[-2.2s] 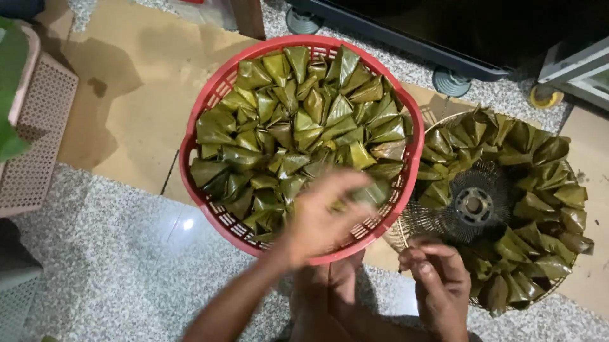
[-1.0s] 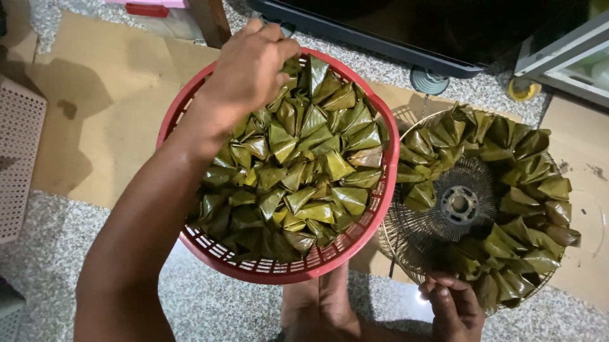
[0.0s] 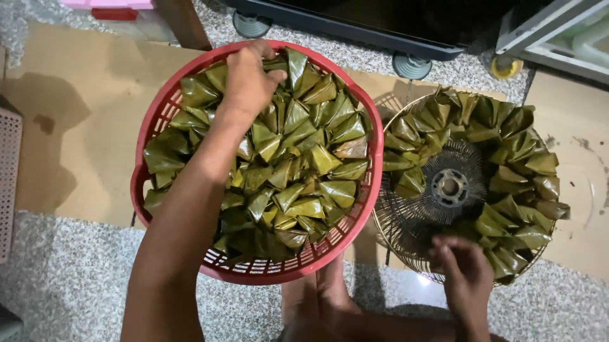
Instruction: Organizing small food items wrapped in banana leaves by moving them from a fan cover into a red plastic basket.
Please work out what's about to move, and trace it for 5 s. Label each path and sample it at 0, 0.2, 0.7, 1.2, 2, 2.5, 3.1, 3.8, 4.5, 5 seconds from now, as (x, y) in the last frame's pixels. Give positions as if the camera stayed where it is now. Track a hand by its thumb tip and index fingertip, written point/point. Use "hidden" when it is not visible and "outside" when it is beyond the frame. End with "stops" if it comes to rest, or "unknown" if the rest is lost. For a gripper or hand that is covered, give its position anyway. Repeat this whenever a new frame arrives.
glossy banana leaf parcel: hidden hidden hidden hidden hidden hidden (384, 250) (295, 167) (294, 163) (293, 160)
left hand: (280, 75)/(272, 53) (285, 78)/(276, 51) (227, 71)/(215, 46) (227, 144)/(225, 127) (268, 178)/(264, 162) (261, 179)/(259, 162) (367, 269)/(377, 227) (294, 176)/(295, 156) (290, 158)/(308, 142) (291, 156)/(283, 137)
right hand: (441, 253)/(445, 243) (427, 216)/(438, 201) (395, 179)/(395, 162) (398, 173)/(394, 173) (396, 177)/(391, 170) (399, 177)/(395, 167) (389, 270)/(400, 231) (415, 271)/(420, 244) (457, 261)/(464, 245) (397, 188)/(425, 170)

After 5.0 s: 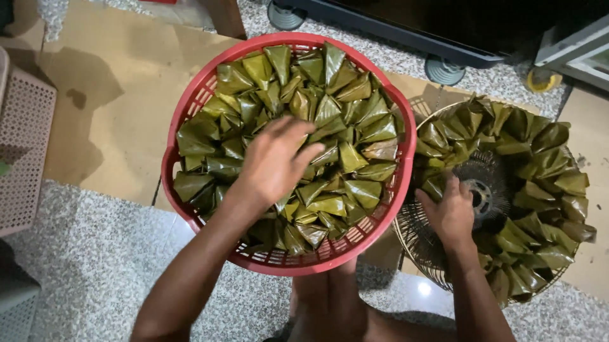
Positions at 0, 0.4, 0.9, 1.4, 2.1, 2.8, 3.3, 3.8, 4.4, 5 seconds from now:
olive banana leaf pyramid parcel: (435, 185) (470, 196) (411, 247) (320, 175) (330, 177) stops
olive banana leaf parcel: hidden (428, 193) (428, 193) (428, 193) (428, 193) (453, 207) (395, 240) (345, 222) (340, 222) (356, 219)
left hand: (320, 149)/(313, 130) (317, 212)/(318, 201) (414, 277)/(401, 230) (325, 181)/(319, 169) (318, 186)/(321, 171) (317, 184)/(331, 163) (394, 263)/(390, 232) (320, 236)/(360, 207) (309, 223)/(343, 220) (347, 229)/(360, 228)
right hand: (418, 190)/(448, 174) (456, 197)/(483, 182) (394, 254)/(434, 236) (413, 259)/(437, 242) (453, 251)/(471, 236) (443, 214)/(462, 203) (383, 258)/(411, 243) (443, 261)/(469, 251) (453, 270)/(471, 260) (445, 269)/(462, 259)

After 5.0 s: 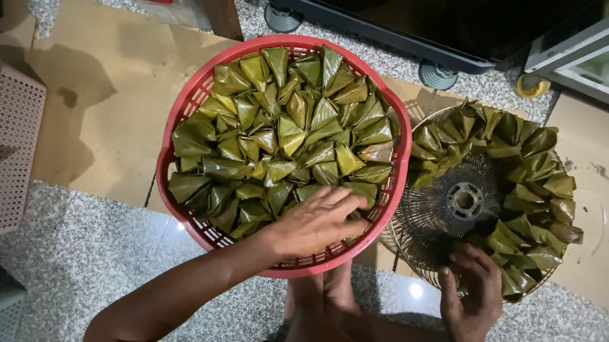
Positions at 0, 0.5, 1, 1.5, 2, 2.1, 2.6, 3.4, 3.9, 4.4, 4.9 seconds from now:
green banana leaf parcel: hidden (427, 177) (435, 175) (453, 207) (377, 224) (355, 216) (333, 227) (335, 240) (329, 237) (323, 233) (323, 233)
green banana leaf pyramid parcel: hidden hidden hidden (432, 169) (432, 169) (432, 169) (432, 169) (432, 169) (432, 169) (433, 168) (443, 199)
left hand: (346, 229)/(358, 228) (348, 232)/(363, 220) (315, 202)/(336, 190) (358, 245)/(367, 219) (374, 250)/(367, 213) (346, 232)/(347, 201) (320, 235)/(335, 219) (326, 252)/(339, 243) (339, 251)/(332, 253) (294, 218)/(313, 199) (342, 239)/(354, 209)
right hand: (441, 269)/(458, 259) (458, 241)/(474, 230) (413, 173)/(443, 176) (464, 224)/(472, 210) (389, 249)/(399, 231) (382, 249)/(382, 234) (461, 263)/(462, 251) (471, 268)/(472, 260) (432, 224)/(442, 212) (420, 165)/(436, 170) (456, 213)/(453, 200)

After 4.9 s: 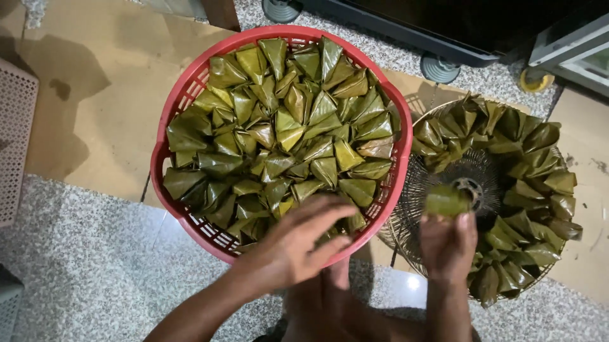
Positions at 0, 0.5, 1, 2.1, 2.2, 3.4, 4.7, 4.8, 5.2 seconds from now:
green banana leaf pyramid parcel: (447, 201) (370, 245) (346, 236) (249, 235) (248, 233) hidden hidden hidden hidden
dark olive banana leaf parcel: hidden (435, 165) (435, 165) (435, 165) (435, 165) (435, 165) (435, 166) (444, 179) (378, 237)
left hand: (344, 241)/(356, 211) (362, 256)/(363, 235) (343, 243)/(338, 240) (249, 242)/(250, 227) (239, 232)/(239, 221) (267, 226)/(267, 209) (275, 226)/(273, 213) (287, 232)/(289, 218) (355, 255)/(359, 232)
right hand: (457, 214)/(454, 201) (371, 263)/(384, 225) (348, 253)/(356, 216) (294, 251)/(282, 237) (288, 253)/(278, 236) (440, 171)/(450, 158) (425, 171)/(442, 150) (426, 189)/(457, 171) (364, 258)/(393, 219)

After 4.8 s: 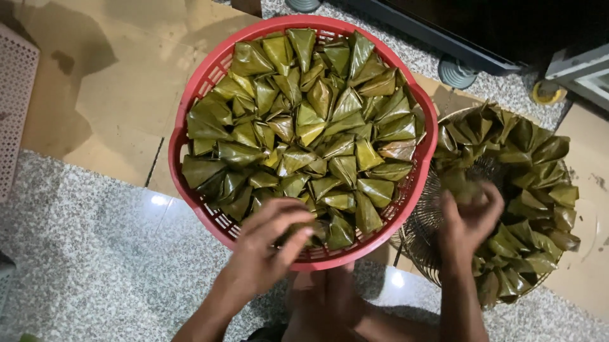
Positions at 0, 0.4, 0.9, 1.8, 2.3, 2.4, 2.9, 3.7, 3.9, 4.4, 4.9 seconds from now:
dark olive banana leaf parcel: (463, 188) (401, 244) (326, 230) (238, 211) (235, 204) (229, 199) (206, 190) (206, 196) (216, 193) (219, 189) (218, 188)
left hand: (309, 233)/(312, 219) (381, 261)/(385, 238) (320, 242)/(322, 218) (227, 240)/(243, 232) (218, 235)/(240, 222) (218, 228)/(235, 215) (187, 221)/(222, 194) (201, 224)/(214, 212) (210, 232)/(228, 214) (216, 219)/(241, 201) (208, 218)/(221, 204)
right hand: (443, 196)/(478, 181) (381, 263)/(417, 227) (336, 248)/(345, 208) (388, 235)/(402, 220) (430, 245)/(446, 235) (430, 246)/(447, 236) (437, 248)/(451, 238) (447, 252)/(461, 241) (443, 253)/(454, 241) (442, 251)/(454, 243) (480, 233)/(491, 227)

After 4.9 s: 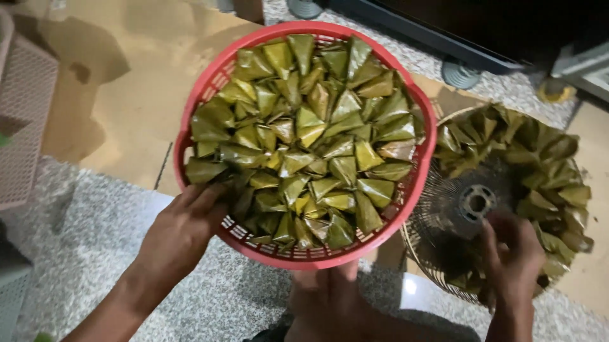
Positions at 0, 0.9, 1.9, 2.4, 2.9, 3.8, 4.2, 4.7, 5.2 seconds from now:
folded banana leaf parcel: (459, 165) (458, 152) (368, 226) (342, 207) (328, 191) (350, 202) (344, 205) (343, 206) (332, 204)
left hand: (213, 218)/(225, 204) (290, 224)/(290, 215) (363, 239)/(357, 219) (343, 245)/(345, 211) (317, 213)/(330, 196) (338, 223)/(323, 225) (322, 212)/(333, 218) (307, 210)/(346, 197) (285, 218)/(297, 203)
right hand: (486, 227)/(497, 220) (442, 143)/(464, 130) (365, 240)/(370, 228) (352, 228)/(373, 189) (425, 211)/(456, 173) (337, 242)/(348, 222) (370, 228)/(389, 216) (449, 169)/(477, 164) (463, 160)/(465, 154)

